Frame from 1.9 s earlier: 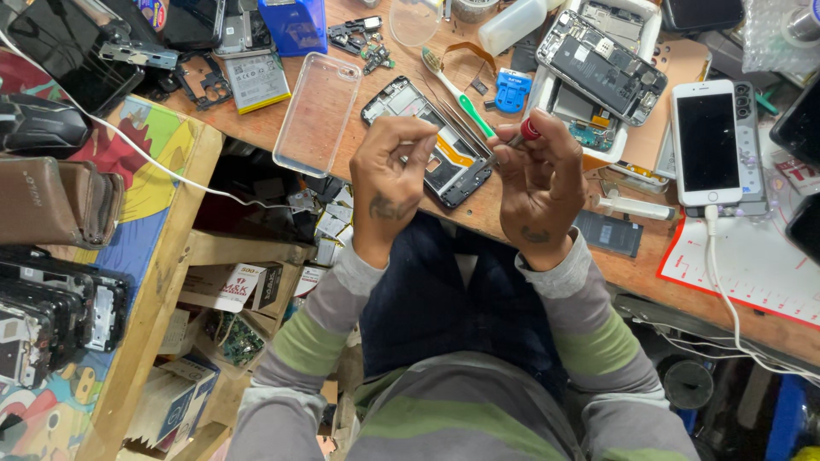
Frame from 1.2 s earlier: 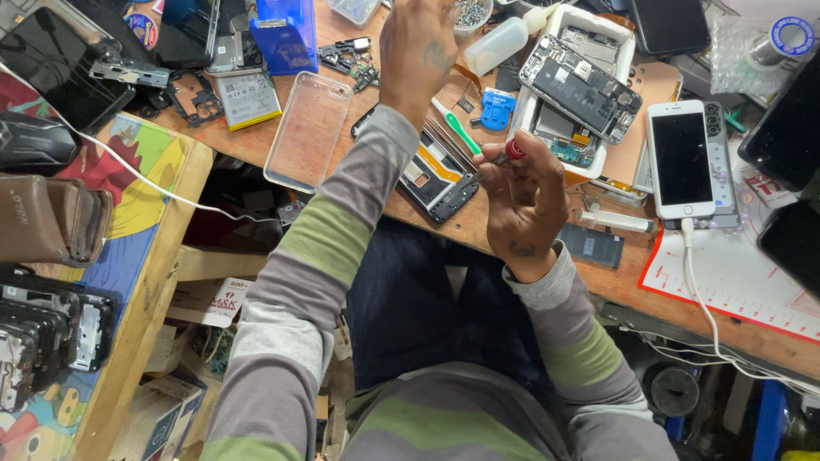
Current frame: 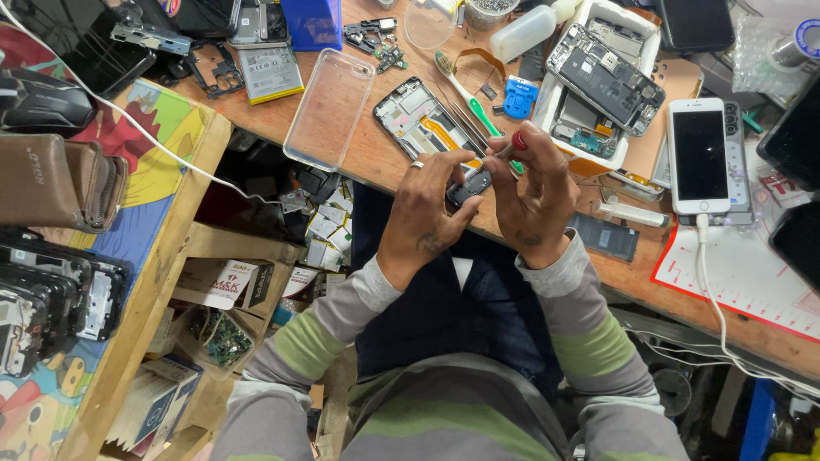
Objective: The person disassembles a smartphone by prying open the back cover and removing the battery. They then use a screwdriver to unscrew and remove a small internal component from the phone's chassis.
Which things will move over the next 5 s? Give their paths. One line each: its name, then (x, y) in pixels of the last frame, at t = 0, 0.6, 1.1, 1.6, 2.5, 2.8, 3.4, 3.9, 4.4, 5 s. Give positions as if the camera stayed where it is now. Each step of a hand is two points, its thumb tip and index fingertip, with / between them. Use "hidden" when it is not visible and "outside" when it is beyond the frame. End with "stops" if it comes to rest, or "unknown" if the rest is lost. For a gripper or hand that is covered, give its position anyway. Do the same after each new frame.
red-capped precision screwdriver: (505, 152) (486, 169) (497, 163) (498, 158) (495, 165) (494, 166) (511, 157) (541, 152) stops
opened phone chassis with orange flex cable: (432, 141) (429, 143) (430, 143) (432, 143) (431, 143) (431, 144) (434, 145) (433, 144) (433, 141) (445, 154)
left hand: (480, 201)/(471, 156) (480, 200)/(469, 156) (474, 200)/(469, 161) (475, 200)/(469, 160) (466, 183)/(467, 178) (471, 183)/(469, 179) (472, 185)/(465, 182) (470, 183)/(463, 175) (471, 184)/(459, 177) outside
right hand: (489, 162)/(528, 127) (477, 174)/(503, 140) (484, 167)/(508, 137) (497, 165)/(514, 132) (486, 174)/(518, 140) (487, 176)/(519, 140) (512, 163)/(548, 127) (541, 154)/(590, 117) (543, 154)/(592, 119) (543, 157)/(588, 126)

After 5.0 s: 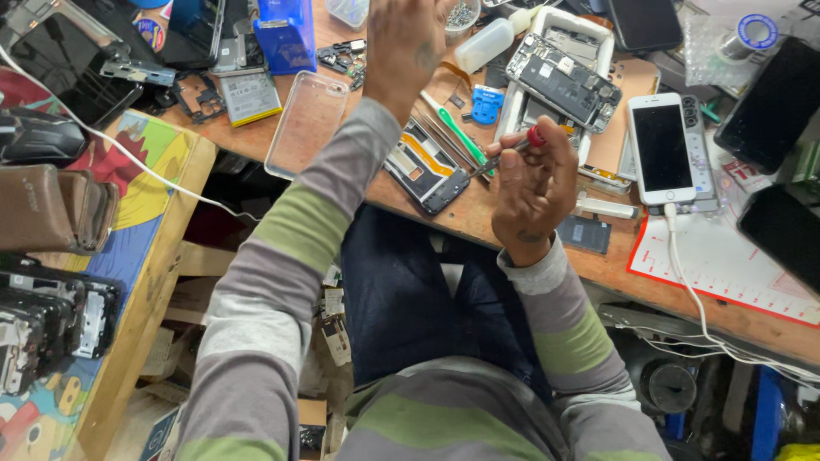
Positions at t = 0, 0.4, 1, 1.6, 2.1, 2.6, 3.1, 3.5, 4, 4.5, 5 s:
red-capped precision screwdriver: (511, 150) (512, 148) (486, 150) (483, 157) (468, 156) (474, 159) (484, 165) (483, 162) (481, 154) (511, 155) (523, 154)
opened phone chassis with orange flex cable: (415, 159) (415, 159) (407, 147) (405, 146) (403, 147) (401, 146) (405, 148) (404, 149) (404, 147) (404, 148) (411, 152)
left hand: (446, 2)/(432, 14) (438, 29)/(442, 12) (453, 173)/(468, 152) (448, 170)/(465, 154) (446, 170)/(465, 150) (446, 169)/(461, 154) (448, 170)/(463, 157) (447, 171)/(462, 156) (449, 169)/(460, 156) (451, 179)/(458, 163) (451, 145)/(451, 140)
right hand: (509, 154)/(546, 121) (508, 153)/(544, 119) (479, 162)/(506, 131) (470, 163)/(501, 139) (467, 167)/(484, 138) (467, 168)/(492, 135) (478, 171)/(507, 141) (478, 168)/(499, 138) (470, 168)/(502, 134) (501, 160)/(548, 130) (516, 158)/(568, 131)

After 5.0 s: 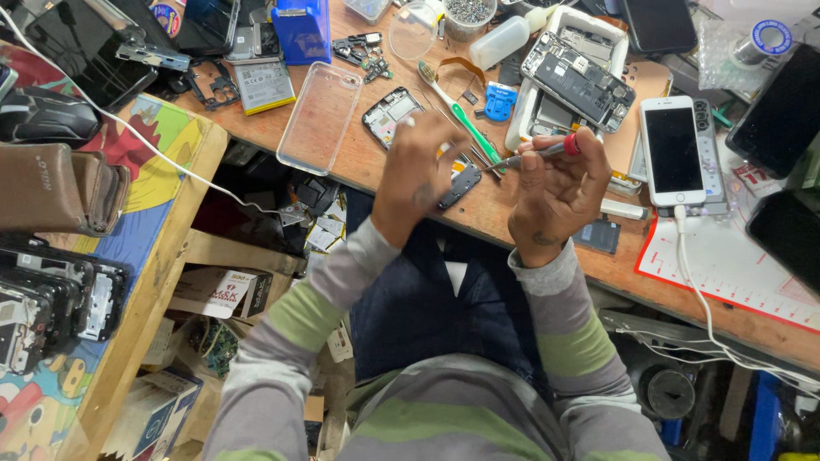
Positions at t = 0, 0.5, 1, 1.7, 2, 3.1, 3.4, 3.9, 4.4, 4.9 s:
red-capped precision screwdriver: (537, 154) (528, 152) (513, 154) (489, 163) (483, 172) (491, 175) (482, 182) (492, 165) (498, 159) (511, 159)
left hand: (464, 143)/(465, 137) outside (461, 143)/(476, 131) (462, 169)/(488, 150) (465, 170)/(480, 153) (462, 169)/(476, 159) (461, 169)/(476, 160) (461, 166)/(478, 153) (446, 171)/(466, 162) (467, 187)/(462, 179)
right hand: (530, 158)/(583, 131) (516, 161)/(563, 130) (500, 165)/(540, 135) (479, 175)/(507, 146) (465, 185)/(499, 152) (480, 180)/(502, 151) (474, 188)/(496, 156) (483, 175)/(505, 142) (486, 171)/(525, 133) (504, 164)/(553, 132)

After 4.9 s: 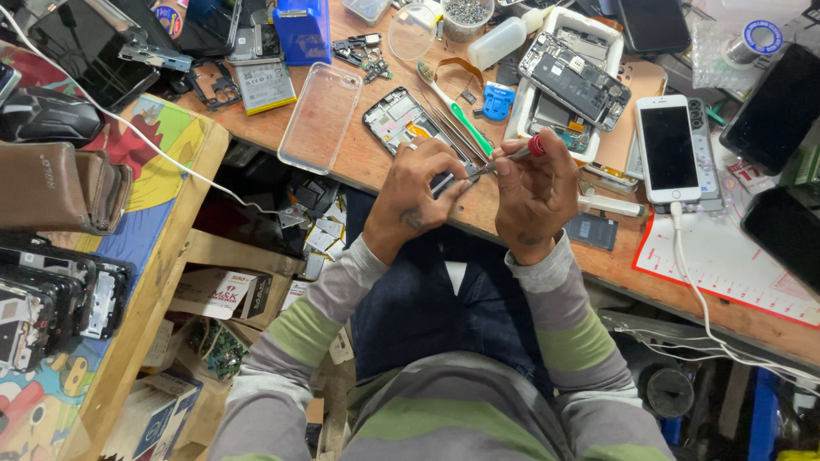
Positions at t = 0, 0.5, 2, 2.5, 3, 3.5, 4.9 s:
red-capped precision screwdriver: (509, 158) (522, 154) (498, 152) (487, 159) (486, 165) (487, 164) (496, 151)
left hand: (465, 185)/(460, 178) (466, 30)/(464, 32) (465, 144)/(470, 131) (465, 143)/(469, 131) (466, 145)/(471, 133) (466, 143)/(469, 131) (441, 154)/(468, 136)
right hand: (502, 163)/(550, 130) (507, 163)/(554, 131) (482, 163)/(520, 130) (475, 169)/(502, 132) (477, 175)/(497, 146) (480, 178)/(502, 148) (487, 164)/(520, 128)

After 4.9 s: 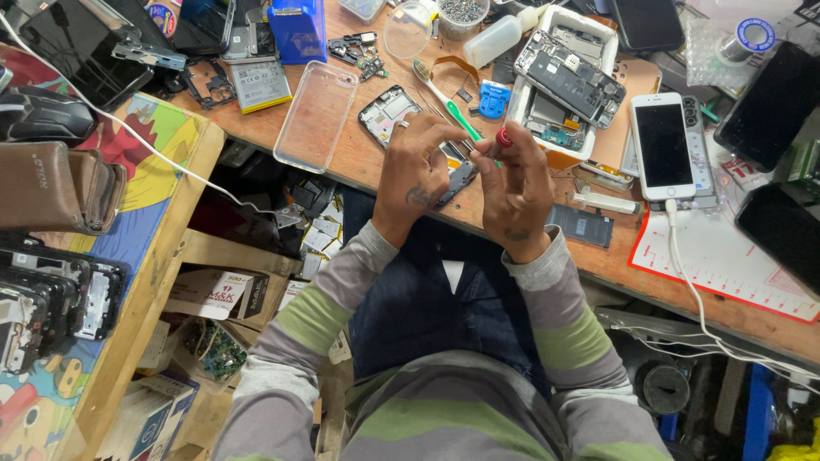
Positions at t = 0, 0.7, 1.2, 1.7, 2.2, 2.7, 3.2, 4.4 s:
red-capped precision screwdriver: (491, 149) (518, 153) (516, 152) (510, 152) (473, 170) (463, 173) (457, 178) (457, 169)
opened phone chassis with orange flex cable: (416, 143) (416, 145) (428, 156) (428, 156) (413, 146) stops
left hand: (436, 153)/(462, 134) (466, 174)/(465, 168) (464, 12)/(463, 9) (447, 64)/(464, 53) (449, 160)/(465, 148) stops
right hand: (482, 162)/(514, 125) (515, 157)/(563, 125) (506, 160)/(548, 126) (499, 162)/(536, 125) (463, 185)/(495, 144) (454, 188)/(479, 148) (448, 195)/(464, 158) (452, 193)/(468, 153)

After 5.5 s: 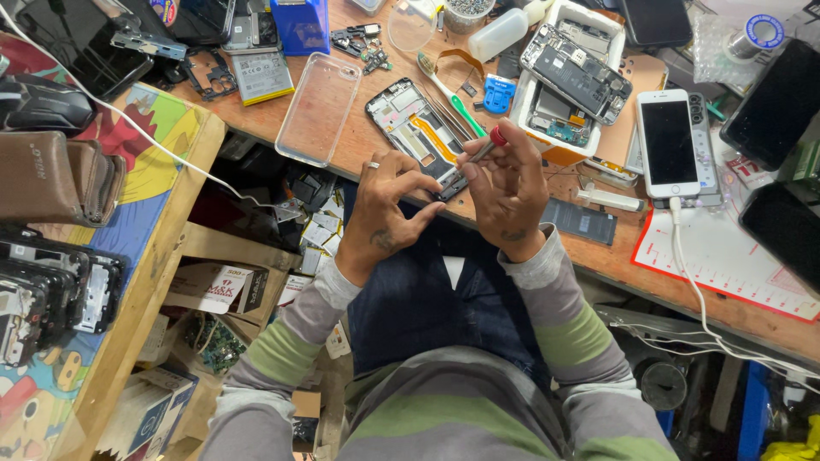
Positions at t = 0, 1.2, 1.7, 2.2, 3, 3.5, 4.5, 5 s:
red-capped precision screwdriver: (478, 155) (462, 182) (465, 184) (502, 177) (521, 172) (522, 169) (473, 156) (451, 128)
opened phone chassis with orange flex cable: (420, 138) (420, 139) (419, 138) (420, 140) (434, 148) (434, 148) (404, 148) (399, 144)
left hand: (443, 209)/(435, 190) (440, 208)/(435, 194) (437, 207)/(437, 194) (437, 204)/(432, 197) outside (468, 17)/outside (429, 208)/(420, 183) (428, 210)/(410, 180)
right hand: (467, 168)/(503, 123) (447, 191)/(474, 156) (460, 196)/(480, 157) (493, 184)/(532, 145) (510, 177)/(552, 139) (514, 173)/(565, 135) (481, 177)/(479, 157) (447, 196)/(447, 172)

